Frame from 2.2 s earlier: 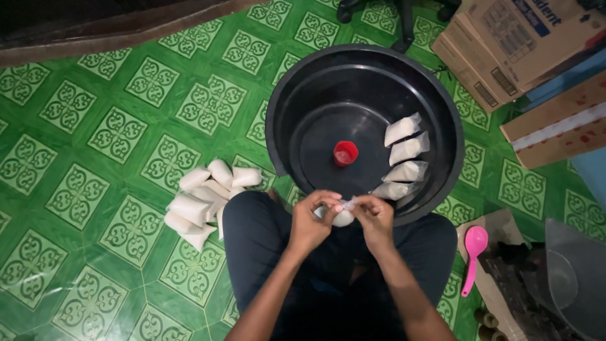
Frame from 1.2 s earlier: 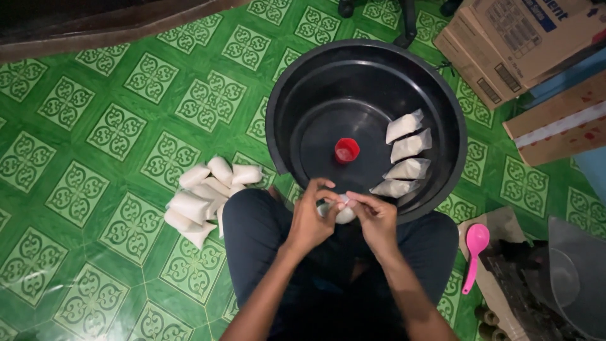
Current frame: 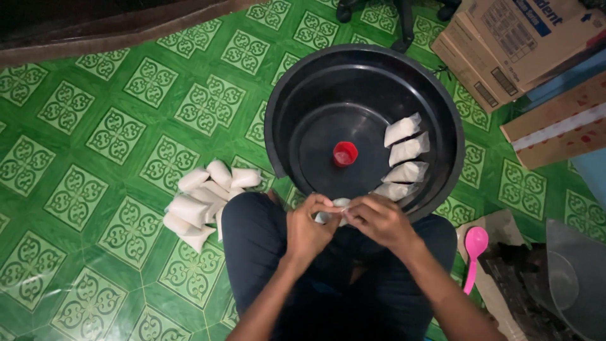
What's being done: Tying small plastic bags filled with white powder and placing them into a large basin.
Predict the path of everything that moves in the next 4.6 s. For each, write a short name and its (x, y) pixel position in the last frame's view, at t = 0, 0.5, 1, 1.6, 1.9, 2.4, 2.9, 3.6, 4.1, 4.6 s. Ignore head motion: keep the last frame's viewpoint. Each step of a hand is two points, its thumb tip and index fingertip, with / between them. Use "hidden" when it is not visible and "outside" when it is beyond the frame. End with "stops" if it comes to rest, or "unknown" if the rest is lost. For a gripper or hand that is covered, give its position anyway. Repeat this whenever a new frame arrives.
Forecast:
left hand: (340, 214)/(330, 206) (340, 212)/(342, 204) (342, 211)/(338, 207) (334, 208)/(331, 209) (330, 207)/(328, 211) (326, 209)/(325, 210) (339, 217)/(336, 196) (342, 213)/(342, 213) (340, 216)/(339, 216) (339, 202)/(337, 203)
right hand: (350, 210)/(352, 215) (344, 208)/(352, 217) (345, 204)/(347, 208) (351, 204)/(350, 210) (352, 205)/(353, 211) (352, 204)/(356, 210) (348, 211)/(342, 206) (352, 200)/(353, 204) (352, 199)/(353, 204) (347, 199)/(357, 208)

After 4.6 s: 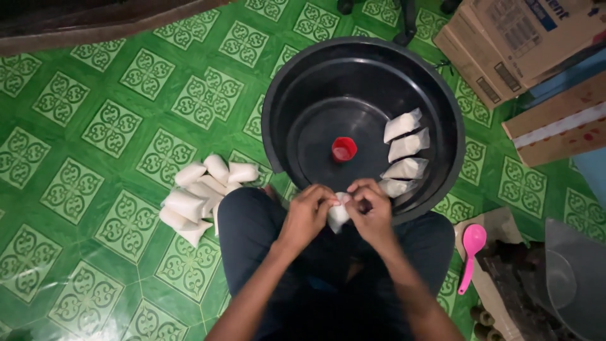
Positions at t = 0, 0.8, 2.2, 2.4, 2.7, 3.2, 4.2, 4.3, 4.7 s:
left hand: (337, 200)/(336, 202) (339, 209)/(333, 193) (340, 206)/(337, 192) (337, 205)/(333, 182) (336, 210)/(332, 176) (339, 203)/(333, 178) (342, 207)/(346, 199) (344, 208)/(344, 202) (342, 204)/(340, 203)
right hand: (346, 198)/(356, 207) (339, 204)/(349, 207) (340, 205)/(339, 200) (342, 206)/(338, 201) (340, 204)/(338, 200) (352, 193)/(343, 200) (348, 206)/(352, 214) (348, 207)/(353, 215) (346, 205)/(350, 207)

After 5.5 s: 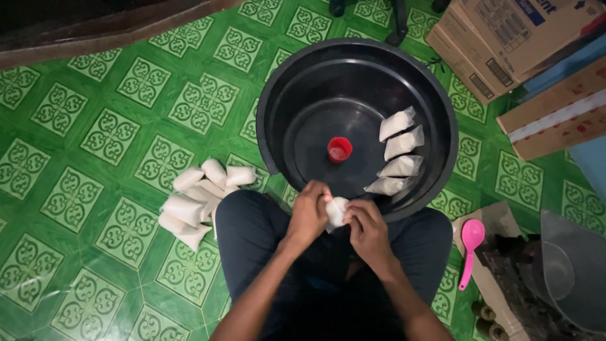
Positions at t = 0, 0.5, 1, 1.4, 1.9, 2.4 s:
small plastic bag of white powder: (336, 212) (337, 210) (319, 215) (249, 217) (188, 199) (192, 191)
left hand: (328, 196)/(330, 198) (344, 236)/(331, 191) (327, 232)/(315, 209) (255, 220)/(256, 208) (198, 194)/(201, 212) (253, 216)/(226, 202)
right hand: (345, 211)/(346, 218) (345, 213)/(351, 215) (364, 222)/(364, 215) (369, 228)/(365, 222) (403, 222)/(398, 218) (385, 228)/(379, 223)

